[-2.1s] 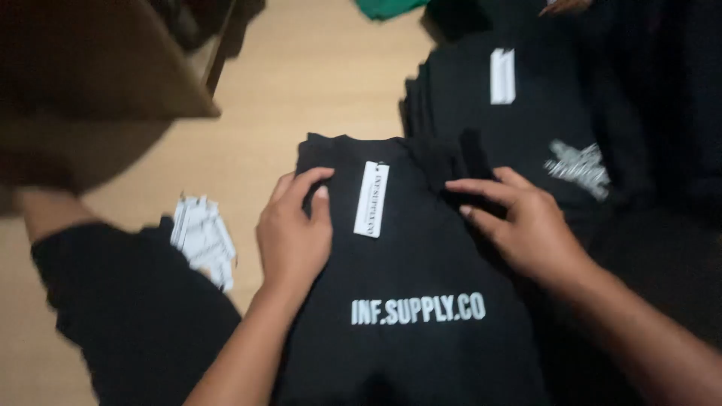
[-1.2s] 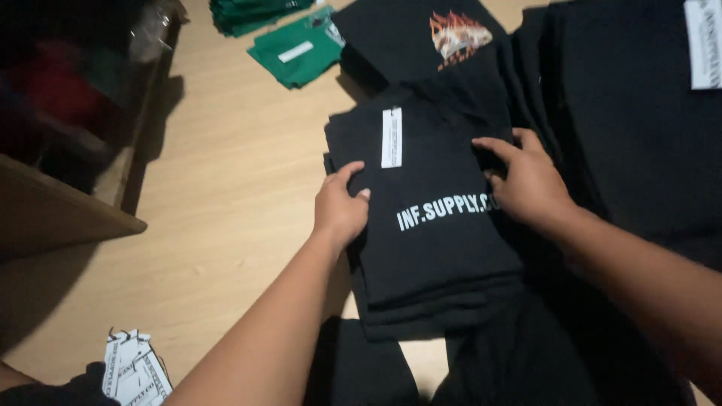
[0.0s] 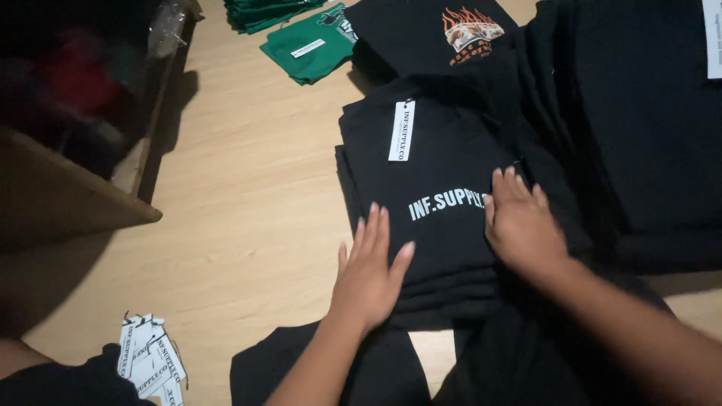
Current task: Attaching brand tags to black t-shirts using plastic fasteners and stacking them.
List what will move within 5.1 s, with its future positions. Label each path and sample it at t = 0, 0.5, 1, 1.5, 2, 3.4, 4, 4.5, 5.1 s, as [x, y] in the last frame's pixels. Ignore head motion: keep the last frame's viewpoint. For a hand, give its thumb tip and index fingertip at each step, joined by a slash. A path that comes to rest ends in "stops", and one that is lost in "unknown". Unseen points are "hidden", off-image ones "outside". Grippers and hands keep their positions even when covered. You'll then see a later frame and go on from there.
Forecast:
white brand hang tag: hidden hidden hidden [140, 373] [202, 382] outside outside [223, 398] outside
left hand: [409, 243]/[383, 212] [339, 359]/[317, 325] [193, 360]/[181, 366] [147, 371]/[143, 373] [308, 361]/[308, 361] [317, 370]/[323, 351] [311, 364]/[316, 362] [281, 346]/[283, 347] [297, 348]/[295, 353]
right hand: [489, 200]/[499, 174] [338, 371]/[330, 321] [327, 392]/[314, 342] [320, 396]/[306, 350] [325, 391]/[314, 341] [336, 360]/[338, 354] [339, 357]/[339, 354] [317, 353]/[300, 329] [308, 333]/[309, 330]

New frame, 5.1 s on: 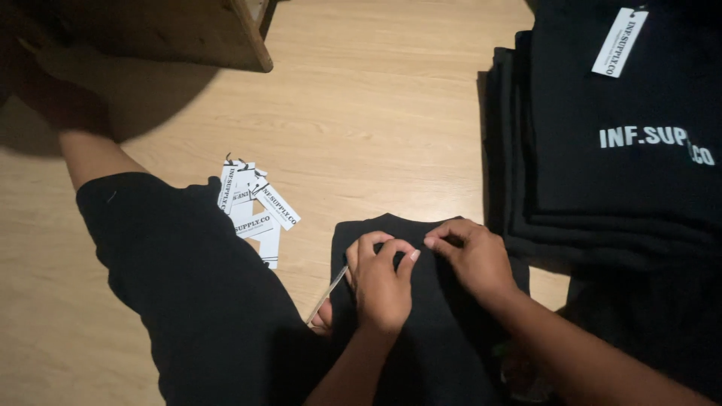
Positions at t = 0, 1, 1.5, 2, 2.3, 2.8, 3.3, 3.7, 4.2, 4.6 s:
left hand: [415, 255]/[411, 259] [415, 241]/[412, 246] [425, 253]/[425, 248] [426, 253]/[428, 251] [428, 254]/[428, 251] [419, 253]/[425, 249] [423, 255]/[430, 252] stops
right hand: [428, 244]/[428, 242] [439, 237]/[433, 235] [446, 255]/[441, 254] [440, 258]/[440, 260] [440, 260]/[439, 259] [440, 258]/[438, 260] [440, 259]/[438, 259] [442, 259]/[441, 257] stops

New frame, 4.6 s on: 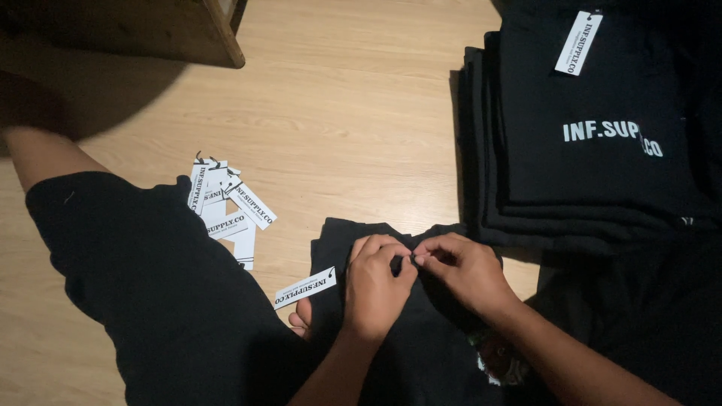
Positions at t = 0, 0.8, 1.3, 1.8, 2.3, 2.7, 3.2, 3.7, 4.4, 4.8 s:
white brand hang tag: [306, 289] [306, 288] [304, 288] [302, 288] [325, 247] [393, 244] [383, 261] [404, 272] [399, 267] [395, 265]
left hand: [407, 263]/[408, 256] [406, 263]/[406, 257] [407, 262]/[406, 254] [404, 261]/[401, 253] [394, 261]/[395, 250] [386, 221]/[381, 226] [366, 269]/[366, 244] [407, 269]/[378, 297] [410, 267]/[407, 245] [407, 263]/[407, 243]
right hand: [425, 263]/[419, 259] [421, 260]/[419, 259] [422, 257]/[417, 257] [438, 239]/[432, 241] [459, 246]/[448, 249] [441, 281]/[435, 285] [433, 277]/[439, 285] [448, 264]/[450, 273] [451, 269]/[443, 259] [429, 290]/[415, 260]

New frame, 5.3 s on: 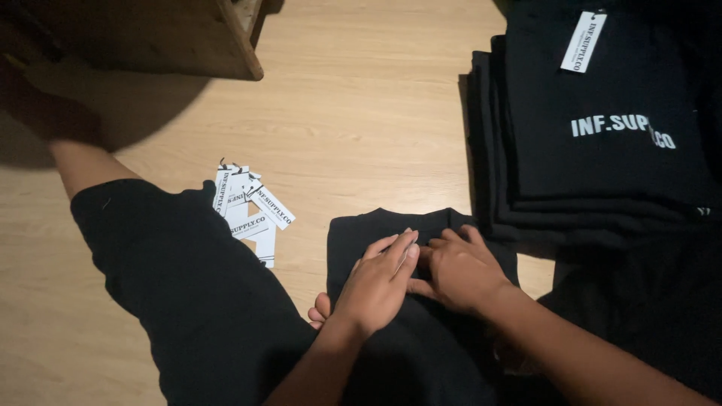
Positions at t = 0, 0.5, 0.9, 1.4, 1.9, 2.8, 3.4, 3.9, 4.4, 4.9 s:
left hand: [412, 247]/[411, 238] [407, 242]/[409, 238] [407, 242]/[410, 236] [406, 241]/[408, 236] [411, 248]/[414, 234] [425, 259]/[412, 236] [427, 255]/[410, 235] [427, 253]/[410, 235] [443, 280]/[399, 227] [417, 258]/[412, 243]
right hand: [416, 292]/[435, 272] [419, 280]/[441, 271] [415, 278]/[440, 269] [438, 268]/[433, 244] [421, 282]/[421, 239] [424, 281]/[427, 263] [426, 276]/[438, 243] [424, 273]/[434, 243] [436, 289]/[419, 262] [426, 284]/[430, 277]

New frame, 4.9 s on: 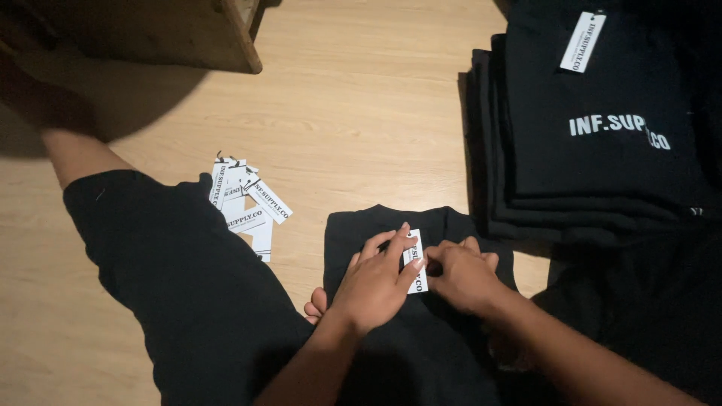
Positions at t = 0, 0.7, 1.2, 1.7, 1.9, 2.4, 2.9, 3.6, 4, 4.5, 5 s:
white brand hang tag: [415, 262] [415, 264] [412, 262] [412, 257] [409, 257] [406, 258] [407, 250] [404, 257] [403, 250] [404, 252] [405, 245]
left hand: [418, 258]/[413, 243] [416, 267]/[410, 235] [416, 268]/[407, 229] [439, 306]/[412, 230] [431, 283]/[409, 225] [432, 286]/[408, 229] [426, 256]/[405, 235] [422, 283]/[410, 237] [416, 257]/[405, 230] [413, 276]/[407, 232] [409, 257]/[404, 239]
right hand: [426, 284]/[430, 277] [434, 278]/[435, 249] [431, 267]/[444, 228] [437, 275]/[423, 236] [441, 285]/[423, 241] [436, 281]/[422, 242] [433, 283]/[415, 248] [438, 275]/[415, 248] [438, 272]/[412, 251] [437, 270]/[412, 251] [420, 276]/[412, 251]

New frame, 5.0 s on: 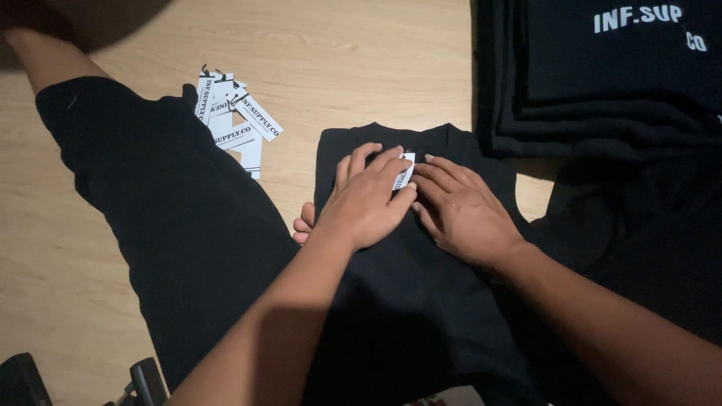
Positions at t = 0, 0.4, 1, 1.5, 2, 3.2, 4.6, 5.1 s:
left hand: [407, 187]/[403, 168] [404, 182]/[405, 164] [409, 183]/[397, 165] [408, 173]/[405, 166] [404, 185]/[406, 164] [414, 209]/[406, 163] [402, 170]/[402, 160] [406, 174]/[403, 161]
right hand: [418, 208]/[411, 183] [409, 213]/[411, 179] [411, 213]/[413, 189] [424, 212]/[423, 191] [430, 210]/[424, 180] [446, 208]/[420, 178] [439, 209]/[414, 179] [437, 218]/[417, 192]

